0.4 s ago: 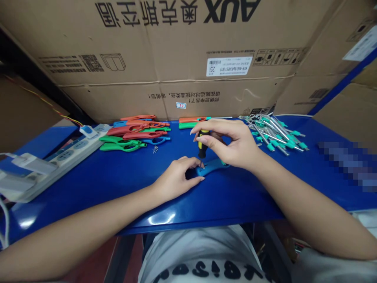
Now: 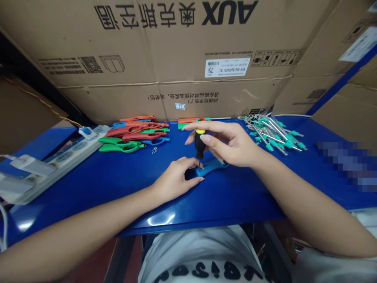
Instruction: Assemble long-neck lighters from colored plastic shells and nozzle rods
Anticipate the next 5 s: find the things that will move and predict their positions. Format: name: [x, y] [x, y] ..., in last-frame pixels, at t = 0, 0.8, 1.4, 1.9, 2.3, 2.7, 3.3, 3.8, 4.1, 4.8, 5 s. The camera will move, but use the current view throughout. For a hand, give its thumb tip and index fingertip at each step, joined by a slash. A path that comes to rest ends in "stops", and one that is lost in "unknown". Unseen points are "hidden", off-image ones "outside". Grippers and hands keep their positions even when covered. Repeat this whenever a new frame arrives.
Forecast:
black and yellow screwdriver: [200, 145] [202, 147] [205, 142] [202, 148] [198, 149] [202, 143] [251, 116] [252, 129] [248, 135] [247, 132] [247, 132]
blue long-neck lighter: [213, 166] [214, 166] [212, 167] [214, 164] [213, 167] [212, 167] [207, 167] [199, 122] [202, 117] stops
left hand: [202, 178]/[203, 170] [202, 178]/[203, 171] [202, 179]/[203, 172] [203, 178]/[203, 172] [203, 179]/[203, 173] [203, 178]/[202, 172] [185, 174]/[191, 167] [183, 125]/[184, 123] [189, 119]/[192, 117] stops
right hand: [202, 137]/[185, 131] [203, 140]/[192, 141] [199, 134]/[198, 130] [206, 146]/[196, 144] [197, 149]/[195, 143] [192, 141]/[200, 135] [241, 116]/[244, 117] [247, 137]/[248, 129] [242, 145]/[245, 149] [241, 138]/[244, 139] [241, 138]/[244, 136]

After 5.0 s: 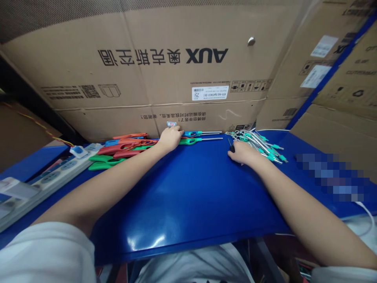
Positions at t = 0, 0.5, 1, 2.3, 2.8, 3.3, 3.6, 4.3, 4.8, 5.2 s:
red lighter shell half: hidden hidden hidden hidden [131, 143] [151, 141] [176, 173] [193, 172] [193, 172] [193, 165]
left hand: [180, 135]/[184, 134] [191, 141]/[193, 136] [190, 143]/[191, 135] [145, 140]/[142, 137] [134, 148]/[128, 152] [156, 146]/[154, 145] [200, 188]/[200, 187] [184, 179]/[186, 170] [185, 180]/[185, 173] [186, 180]/[186, 169]
right hand: [229, 152]/[232, 151] [228, 151]/[231, 149] [226, 150]/[231, 149] [225, 139]/[231, 145] [221, 146]/[218, 147] [209, 153]/[203, 143] [203, 182]/[198, 181] [205, 182]/[208, 177] [206, 180]/[210, 173] [207, 159]/[212, 160]

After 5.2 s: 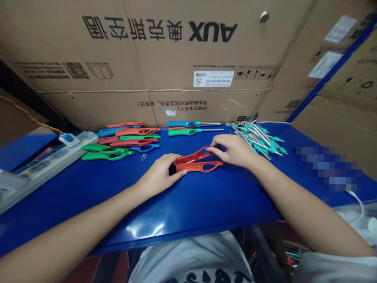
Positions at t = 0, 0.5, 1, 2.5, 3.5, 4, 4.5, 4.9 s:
red lighter shell half: [194, 156] [199, 149] [199, 173] [195, 172] [186, 173] stops
orange lighter shell half: [198, 167] [195, 165] [193, 161] [183, 160] stops
metal nozzle rod with teal tip: hidden hidden hidden [251, 128] [211, 150] [206, 156] [208, 155] [210, 156]
left hand: [186, 171]/[186, 160] [185, 170]/[185, 161] [189, 171]/[188, 165] [186, 176]/[190, 171] [184, 165]/[179, 140] [186, 163]/[185, 164] [185, 162]/[186, 162] [184, 163]/[183, 158]
right hand: [208, 149]/[213, 151] [211, 151]/[222, 156] [205, 173]/[223, 170] [248, 132]/[249, 130] [207, 155]/[212, 152] [204, 161]/[209, 157] [206, 156]/[206, 158] [212, 156]/[210, 158]

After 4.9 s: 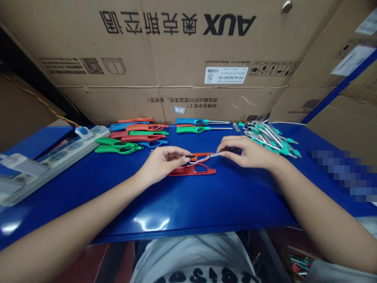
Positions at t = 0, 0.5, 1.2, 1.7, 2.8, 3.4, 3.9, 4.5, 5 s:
metal nozzle rod with teal tip: [219, 154] [220, 169] [219, 168] [217, 168] [213, 170] [214, 167] [221, 163] [221, 163] [218, 169]
left hand: [192, 161]/[192, 156] [189, 168]/[192, 169] [190, 169]/[193, 171] [190, 169]/[193, 171] [177, 178]/[185, 171] [183, 177]/[194, 165] [193, 180]/[199, 170] [193, 179]/[200, 175] [189, 177]/[198, 173]
right hand: [221, 155]/[218, 157] [221, 171]/[223, 171] [221, 170]/[224, 171] [210, 169]/[215, 166] [203, 174]/[202, 172] [207, 176]/[209, 172] [205, 166]/[206, 169] [204, 166]/[205, 169] [205, 178]/[207, 176]

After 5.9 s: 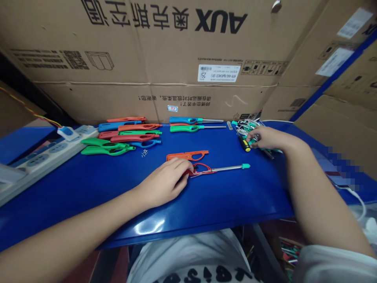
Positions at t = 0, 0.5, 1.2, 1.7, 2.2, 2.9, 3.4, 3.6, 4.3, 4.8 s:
red lighter shell half: [194, 171] [194, 171] [193, 171] [193, 171] [193, 171] [194, 171] [193, 171] [193, 171] [191, 174] [186, 174]
metal nozzle rod with teal tip: [227, 168] [227, 168] [227, 168] [227, 169] [227, 168] [227, 168] [227, 168] [227, 168] [222, 167] [216, 163]
small teal plastic trigger: hidden hidden hidden [237, 135] [217, 154] [223, 157] [220, 147] [222, 151] [213, 157] [198, 169]
right hand: [251, 146]/[247, 144] [251, 131]/[249, 133] [256, 146]/[249, 142] [237, 140]/[239, 134] [220, 154]/[218, 153] [218, 164]/[218, 154] [217, 141]/[212, 146] [215, 143]/[213, 148] [216, 160]/[217, 160] [204, 169]/[202, 173]

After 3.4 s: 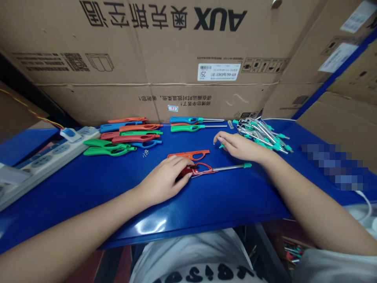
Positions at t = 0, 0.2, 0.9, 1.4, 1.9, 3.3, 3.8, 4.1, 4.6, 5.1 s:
red lighter shell half: [194, 171] [194, 171] [192, 173] [188, 174] stops
metal nozzle rod with teal tip: [229, 167] [229, 168] [224, 166] [217, 162] [216, 163] [216, 165] [216, 164] [217, 163] [210, 166] [211, 166]
small teal plastic trigger: [221, 146] [223, 150] [214, 157] [199, 169] [195, 169] stops
right hand: [218, 140]/[214, 145] [216, 142]/[214, 147] [217, 160]/[219, 159] [205, 169]/[203, 172] [203, 169]/[198, 171] [203, 171]/[201, 174] [204, 169]/[200, 173] [204, 170]/[201, 173] [206, 171]/[206, 170] [206, 172]/[207, 172]

